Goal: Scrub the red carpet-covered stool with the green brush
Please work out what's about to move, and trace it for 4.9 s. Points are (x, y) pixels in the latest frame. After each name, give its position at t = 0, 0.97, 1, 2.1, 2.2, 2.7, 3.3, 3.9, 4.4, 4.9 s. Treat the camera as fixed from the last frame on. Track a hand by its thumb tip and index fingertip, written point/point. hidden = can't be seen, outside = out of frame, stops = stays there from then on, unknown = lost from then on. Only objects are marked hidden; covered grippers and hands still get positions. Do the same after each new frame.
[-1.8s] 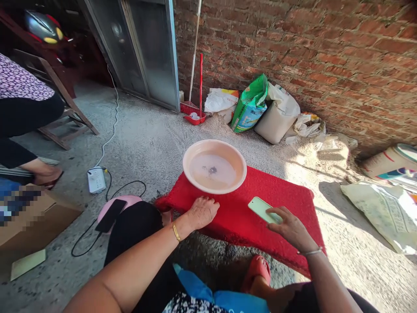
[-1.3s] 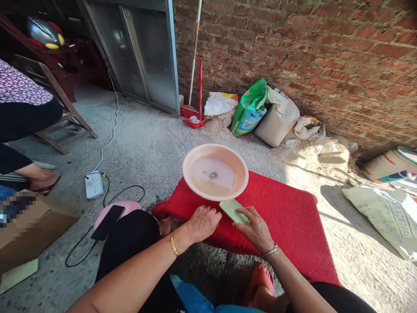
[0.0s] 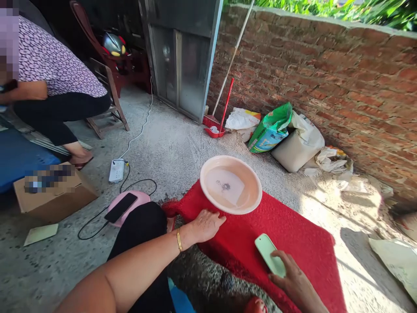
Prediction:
light green scrub brush: (270, 256) (268, 251) (269, 251) (270, 252) (269, 251) (257, 232) (260, 234) (271, 215) (309, 241) (274, 229)
left hand: (217, 222)/(222, 220) (223, 221)/(233, 216) (223, 220)/(233, 215) (245, 239)/(252, 226) (246, 240)/(253, 228) (232, 256)/(232, 255) (229, 233)/(229, 233) (231, 238)/(240, 225) stops
right hand: (273, 269)/(272, 254) (272, 269)/(270, 254) (272, 269)/(270, 254) (273, 268)/(270, 254) (272, 268)/(270, 253) (259, 244)/(258, 234) (263, 247)/(260, 236) (270, 227)/(271, 218) (305, 251)/(309, 243) (271, 240)/(273, 230)

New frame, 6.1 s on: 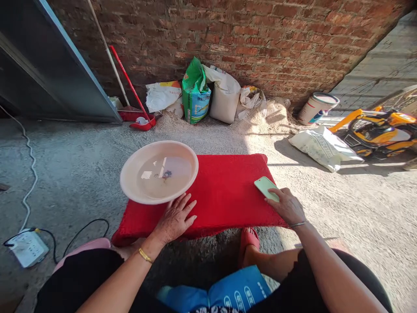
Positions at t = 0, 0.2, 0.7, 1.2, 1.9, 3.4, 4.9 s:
light green scrub brush: (268, 190) (304, 199) (231, 200) (300, 203) (314, 217) (203, 238) (204, 230)
left hand: (193, 216)/(195, 202) (193, 216)/(196, 202) (193, 216)/(196, 203) (193, 215)/(196, 202) (193, 215)/(196, 202) (178, 214)/(183, 213) (149, 215)/(153, 212)
right hand: (266, 197)/(268, 190) (298, 204)/(304, 201) (233, 212)/(232, 203) (296, 209)/(301, 205) (308, 221)/(314, 217) (212, 248)/(208, 244) (205, 244)/(206, 231)

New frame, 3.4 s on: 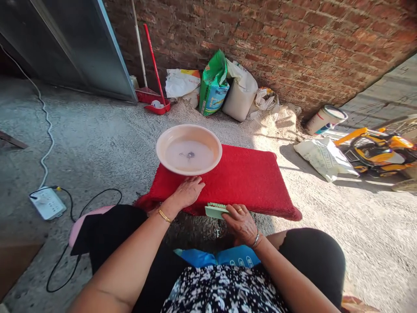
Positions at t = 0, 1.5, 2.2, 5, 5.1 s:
light green scrub brush: (218, 211) (224, 203) (238, 199) (256, 190) (254, 191)
left hand: (200, 188)/(202, 189) (177, 184)/(179, 184) (176, 183)/(176, 183) unknown
right hand: (226, 220)/(223, 216) (225, 213)/(225, 204) (237, 209)/(240, 201) (251, 198)/(255, 192) (252, 198)/(255, 193)

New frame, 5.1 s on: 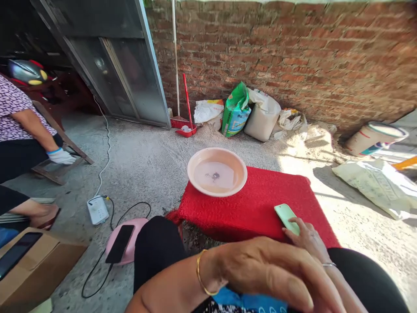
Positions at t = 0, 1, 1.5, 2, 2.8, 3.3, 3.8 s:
light green scrub brush: (287, 219) (284, 172) (335, 189) (262, 179) (271, 171) (276, 166) (311, 185)
left hand: (296, 258)/(310, 270) (245, 216)/(246, 204) stops
right hand: (286, 227)/(289, 221) (281, 177)/(285, 175) (335, 189)/(329, 193) (262, 187)/(262, 181) unknown

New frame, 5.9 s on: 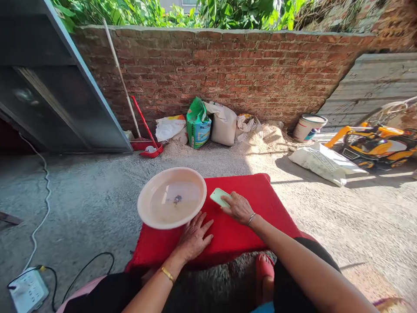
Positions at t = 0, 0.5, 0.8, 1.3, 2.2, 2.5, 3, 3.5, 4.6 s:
light green scrub brush: (222, 198) (283, 190) (268, 187) (236, 201) (224, 223) (268, 200) (251, 202) (253, 198) (304, 208)
right hand: (223, 206)/(223, 196) (279, 192)/(283, 190) (265, 191)/(269, 187) (238, 212)/(237, 202) (230, 234)/(225, 221) (268, 208)/(269, 200) (253, 211)/(253, 203) (254, 207)/(255, 199) (298, 212)/(304, 209)

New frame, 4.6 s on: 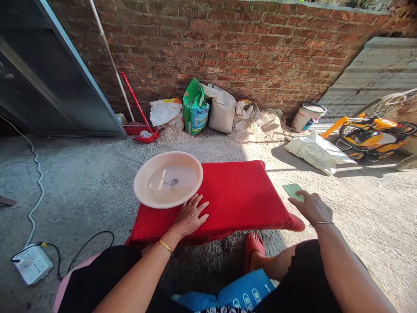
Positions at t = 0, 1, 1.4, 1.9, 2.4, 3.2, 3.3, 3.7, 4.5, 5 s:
light green scrub brush: (294, 192) (223, 182) (237, 177) (238, 174) (241, 174) (236, 190) stops
right hand: (288, 196)/(294, 194) (225, 190)/(225, 183) (237, 184)/(240, 178) (237, 180)/(240, 175) (239, 181)/(242, 177) (238, 194)/(241, 194) (236, 194)/(239, 191) (228, 192)/(231, 183) (237, 198)/(238, 187) (237, 196)/(236, 190)

